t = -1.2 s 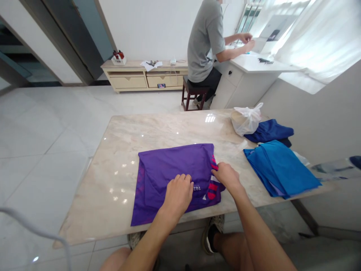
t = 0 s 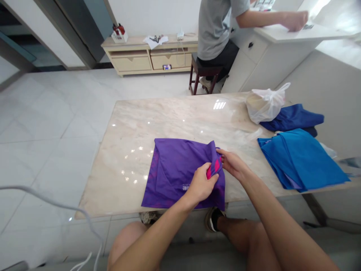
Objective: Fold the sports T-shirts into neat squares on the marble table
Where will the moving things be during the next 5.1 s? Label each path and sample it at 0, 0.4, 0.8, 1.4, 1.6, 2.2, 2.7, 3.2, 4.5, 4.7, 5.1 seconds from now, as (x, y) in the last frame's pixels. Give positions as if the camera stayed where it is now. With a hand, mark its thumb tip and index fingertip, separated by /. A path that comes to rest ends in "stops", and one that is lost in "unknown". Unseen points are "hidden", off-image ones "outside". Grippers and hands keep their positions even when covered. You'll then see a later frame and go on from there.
purple sports T-shirt with pink stripes: (183, 173) (179, 171) (177, 174) (177, 171) (174, 172) (175, 172) (177, 168) (175, 160) (236, 206) (338, 216) outside
left hand: (218, 175)/(218, 172) (190, 176)/(188, 174) (166, 178)/(161, 168) (158, 184)/(155, 168) (152, 188)/(152, 168) (157, 162)/(153, 161) (159, 162)/(158, 163) (141, 151)/(137, 156) (170, 163)/(170, 162) (186, 167)/(184, 166) (189, 166)/(186, 166)
right hand: (214, 148)/(214, 153) (197, 139)/(203, 132) (182, 155)/(182, 154) (200, 161)/(205, 163) (199, 164)/(204, 166) (193, 168)/(196, 163) (195, 161)/(200, 166) (205, 151)/(212, 155) (244, 191)/(247, 188) outside outside

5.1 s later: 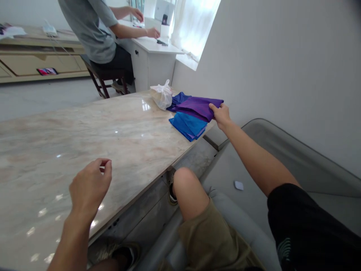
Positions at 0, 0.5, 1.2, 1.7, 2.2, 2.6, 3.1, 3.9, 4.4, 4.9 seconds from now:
purple sports T-shirt with pink stripes: (199, 108) (188, 118) (141, 106) (73, 179) (102, 158) (108, 159) (85, 156) (113, 166) (119, 172) (122, 180)
left hand: (111, 163)/(110, 165) (118, 164)/(116, 166) (96, 162)/(105, 166) (82, 164)/(87, 164) (88, 157)/(92, 162) (107, 155)/(111, 158) (62, 167)/(53, 168) (122, 175)/(127, 173) (99, 184)/(99, 167) (106, 187)/(99, 189)
right hand: (208, 105)/(211, 106) (190, 127)/(194, 122) (152, 72)/(158, 79) (110, 180)/(111, 183) (107, 149)/(111, 151) (109, 141)/(116, 146) (114, 140)/(124, 159) (130, 165)/(128, 155) (134, 162)/(129, 162) (112, 140)/(114, 142)

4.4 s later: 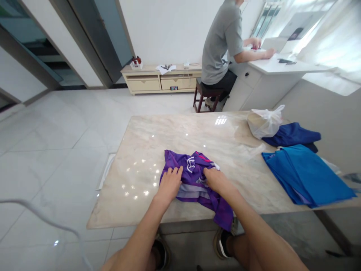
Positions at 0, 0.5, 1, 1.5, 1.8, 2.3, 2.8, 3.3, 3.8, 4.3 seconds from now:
purple sports T-shirt with pink stripes: (195, 181) (200, 196) (205, 191) (201, 192) (209, 183) (193, 178) (192, 198) (187, 183) (189, 184) (190, 184)
left hand: (180, 182)/(184, 167) (185, 190)/(180, 187) (192, 175)/(190, 176) (193, 187)/(190, 178) (186, 158)/(185, 159) (109, 166)/(109, 168) (151, 179)/(141, 185) (167, 171)/(161, 158) (178, 196)/(170, 173) (176, 197)/(171, 172)
right hand: (210, 180)/(204, 176) (209, 155)/(207, 155) (230, 147)/(228, 148) (232, 180)/(225, 182) (254, 147)/(249, 147) (245, 151)/(243, 148) (227, 175)/(235, 180) (206, 167)/(205, 159) (210, 178)/(203, 173) (260, 163)/(258, 159)

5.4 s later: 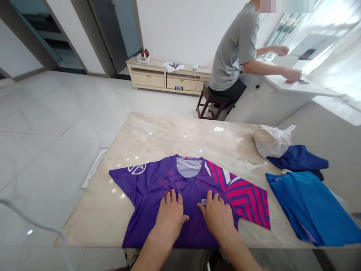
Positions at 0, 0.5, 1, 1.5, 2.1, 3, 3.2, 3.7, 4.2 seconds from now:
left hand: (185, 217)/(180, 194) (188, 209)/(184, 193) (161, 216)/(160, 191) (174, 212)/(174, 190) (177, 215)/(178, 192) (160, 217)/(150, 183) (163, 212)/(152, 176) (159, 194)/(148, 179) (154, 190)/(146, 177)
right hand: (202, 202)/(210, 192) (200, 203)/(204, 188) (206, 196)/(215, 184) (196, 199)/(204, 184) (199, 201)/(206, 188) (212, 204)/(227, 187) (209, 199)/(227, 181) (215, 191)/(223, 179) (218, 186)/(226, 177)

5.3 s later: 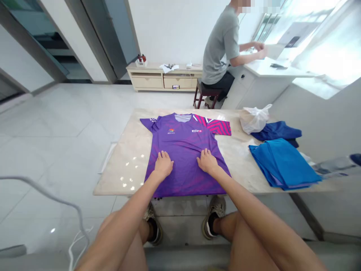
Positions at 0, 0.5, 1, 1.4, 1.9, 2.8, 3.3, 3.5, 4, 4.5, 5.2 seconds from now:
purple sports T-shirt with pink stripes: (185, 154) (186, 163) (186, 163) (186, 169) (185, 168) (178, 170) (179, 169) stops
left hand: (172, 160)/(166, 151) (159, 157)/(159, 154) (150, 141)/(145, 135) (140, 155)/(136, 153) (134, 158)/(132, 152) stops
right hand: (198, 157)/(203, 150) (214, 153)/(213, 153) (227, 145)/(232, 140) (232, 156)/(236, 151) (241, 155)/(252, 159) (198, 156)/(198, 157) (189, 157)/(191, 160) (185, 159)/(186, 163) (187, 160)/(189, 163) (189, 161)/(191, 164) (188, 163)/(191, 164)

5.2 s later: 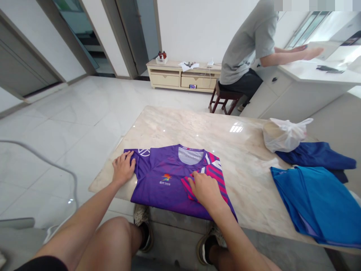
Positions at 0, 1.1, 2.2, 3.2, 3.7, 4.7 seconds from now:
purple sports T-shirt with pink stripes: (180, 182) (179, 185) (187, 180) (185, 177) stops
left hand: (133, 159)/(133, 152) (136, 161)/(132, 157) (179, 169)/(179, 155) (173, 179)/(176, 169) (185, 180)/(187, 171) (179, 175)/(180, 169)
right hand: (190, 178)/(193, 179) (202, 177)/(205, 178) (194, 178)/(208, 160) (202, 172)/(203, 167) (197, 168)/(199, 167) (195, 167)/(196, 167)

